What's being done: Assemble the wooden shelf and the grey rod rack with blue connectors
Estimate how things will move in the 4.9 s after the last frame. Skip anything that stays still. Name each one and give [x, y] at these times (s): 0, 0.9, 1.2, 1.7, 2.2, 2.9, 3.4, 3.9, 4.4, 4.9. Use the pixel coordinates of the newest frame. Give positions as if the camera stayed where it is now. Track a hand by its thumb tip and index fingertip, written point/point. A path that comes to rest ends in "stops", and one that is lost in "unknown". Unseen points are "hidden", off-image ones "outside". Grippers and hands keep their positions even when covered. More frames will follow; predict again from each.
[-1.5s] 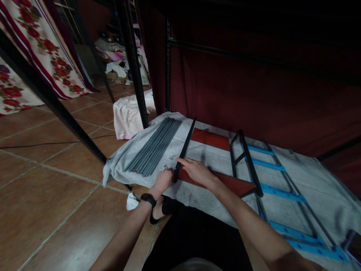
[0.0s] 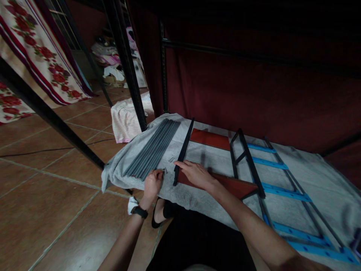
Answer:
wooden shelf with black metal frame: [214, 162] [206, 161] [203, 162] [199, 162] [201, 162] [206, 161] [206, 161] [205, 162] [206, 160] [210, 160]
small metal screw: [164, 171] [165, 162] [171, 164] [171, 168] [173, 167] hidden hidden hidden hidden [174, 164]
left hand: [163, 174]/[165, 174] [164, 163]/[162, 162] [170, 163]/[168, 165] [172, 164]/[170, 167] [173, 164]/[172, 166] [172, 166]/[176, 166] [170, 166]/[176, 167] [170, 168]/[177, 168] [172, 168]/[180, 162] [174, 164]/[175, 159]
right hand: [184, 170]/[174, 164] [183, 172]/[173, 163] [184, 171]/[176, 161] [184, 170]/[181, 165] [183, 171]/[179, 166] [182, 171]/[177, 166] [183, 171]/[177, 166] [183, 171]/[177, 167] stops

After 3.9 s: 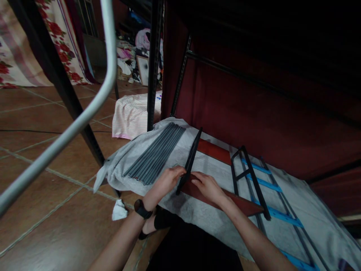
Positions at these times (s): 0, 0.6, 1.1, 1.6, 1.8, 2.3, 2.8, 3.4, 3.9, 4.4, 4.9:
wooden shelf with black metal frame: [217, 174] [218, 172] [222, 173] [224, 174] stops
left hand: [181, 175]/[189, 176] [184, 176]/[192, 171] [188, 172]/[186, 167] [189, 174]/[186, 171] [189, 173]/[186, 172] [190, 171]/[185, 171] unknown
right hand: [193, 180]/[187, 175] [193, 179]/[190, 178] [193, 179]/[190, 176] [194, 179]/[191, 176] [195, 179]/[191, 175] [195, 179]/[191, 176] [195, 179]/[191, 176] [195, 178]/[191, 176] [195, 178]/[192, 177] [195, 179]/[191, 176] [206, 187]/[203, 180]

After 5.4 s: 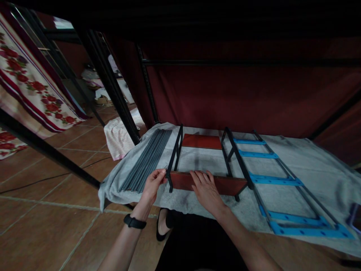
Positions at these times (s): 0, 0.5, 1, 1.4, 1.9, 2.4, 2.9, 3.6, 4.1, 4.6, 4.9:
left hand: [166, 171]/[167, 172] [167, 171]/[166, 174] [166, 171]/[166, 174] [167, 169]/[166, 176] [167, 169]/[166, 174] [167, 169]/[167, 173] [167, 169]/[166, 175] [167, 169]/[165, 176] [166, 171]/[166, 174] [167, 170]/[165, 175] [155, 176]/[155, 178]

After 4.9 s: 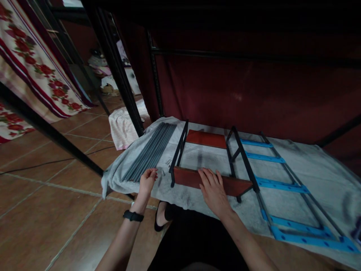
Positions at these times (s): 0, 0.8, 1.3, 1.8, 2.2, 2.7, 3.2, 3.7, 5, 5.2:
small metal screw: hidden [160, 178] [220, 210] [271, 208] [266, 187] [258, 182] [258, 180] [258, 181] hidden hidden
left hand: [158, 169]/[158, 171] [161, 176]/[160, 179] [221, 215]/[216, 217] [261, 207]/[256, 206] [256, 188]/[257, 179] [259, 190]/[257, 178] [251, 186]/[253, 175] [252, 181]/[249, 179] stops
right hand: [203, 184]/[198, 171] [217, 229]/[206, 217] [223, 217]/[214, 213] [277, 209]/[270, 209] [269, 190]/[263, 188] [263, 184]/[257, 182] [261, 182]/[255, 180] [261, 181]/[258, 180] [261, 180]/[257, 182] [259, 180]/[255, 182]

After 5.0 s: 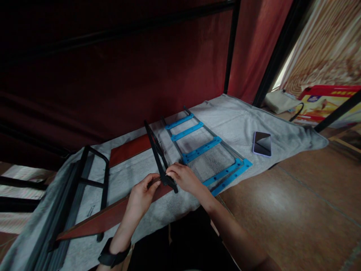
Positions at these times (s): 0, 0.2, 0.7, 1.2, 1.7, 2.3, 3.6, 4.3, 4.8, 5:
left hand: [160, 181]/[161, 179] [160, 181]/[161, 176] [167, 188]/[166, 171] [166, 187]/[166, 171] [166, 188]/[166, 171] [167, 188]/[163, 170] [166, 189]/[163, 171] [159, 185]/[164, 171] stops

